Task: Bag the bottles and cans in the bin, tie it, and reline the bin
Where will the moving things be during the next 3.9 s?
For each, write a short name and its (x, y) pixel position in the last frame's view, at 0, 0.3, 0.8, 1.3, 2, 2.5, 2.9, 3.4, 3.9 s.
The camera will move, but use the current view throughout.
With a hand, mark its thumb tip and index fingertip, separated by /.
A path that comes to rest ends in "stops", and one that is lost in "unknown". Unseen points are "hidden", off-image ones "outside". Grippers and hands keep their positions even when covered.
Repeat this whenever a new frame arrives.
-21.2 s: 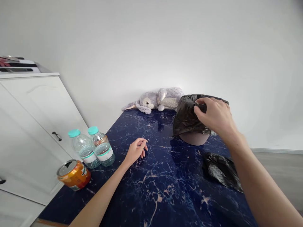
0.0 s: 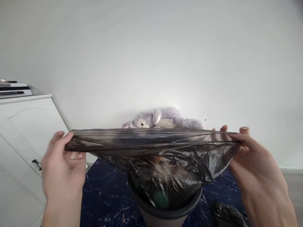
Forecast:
black plastic trash bag: (160, 161) (161, 161) (163, 164) (157, 159) (159, 160) (163, 166) (171, 183) (172, 186) (170, 179)
right hand: (227, 135)/(243, 132) (226, 135)/(239, 131) (222, 137)/(231, 134) (199, 139)/(202, 140) (201, 140)/(194, 128) (207, 135)/(204, 130) (180, 171)/(174, 165) (173, 199)/(169, 155) (200, 137)/(192, 139)

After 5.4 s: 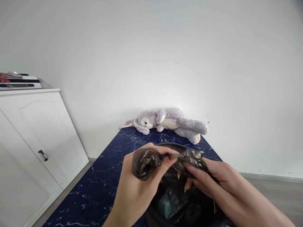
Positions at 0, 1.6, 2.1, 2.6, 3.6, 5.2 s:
black plastic trash bag: (174, 183) (194, 200) (196, 203) (184, 192) (176, 194) (166, 184)
left hand: (169, 154)/(174, 155) outside/(173, 150) (173, 189)/(189, 187) (164, 174)/(172, 179) (173, 158)/(173, 168) (143, 136)/(143, 141)

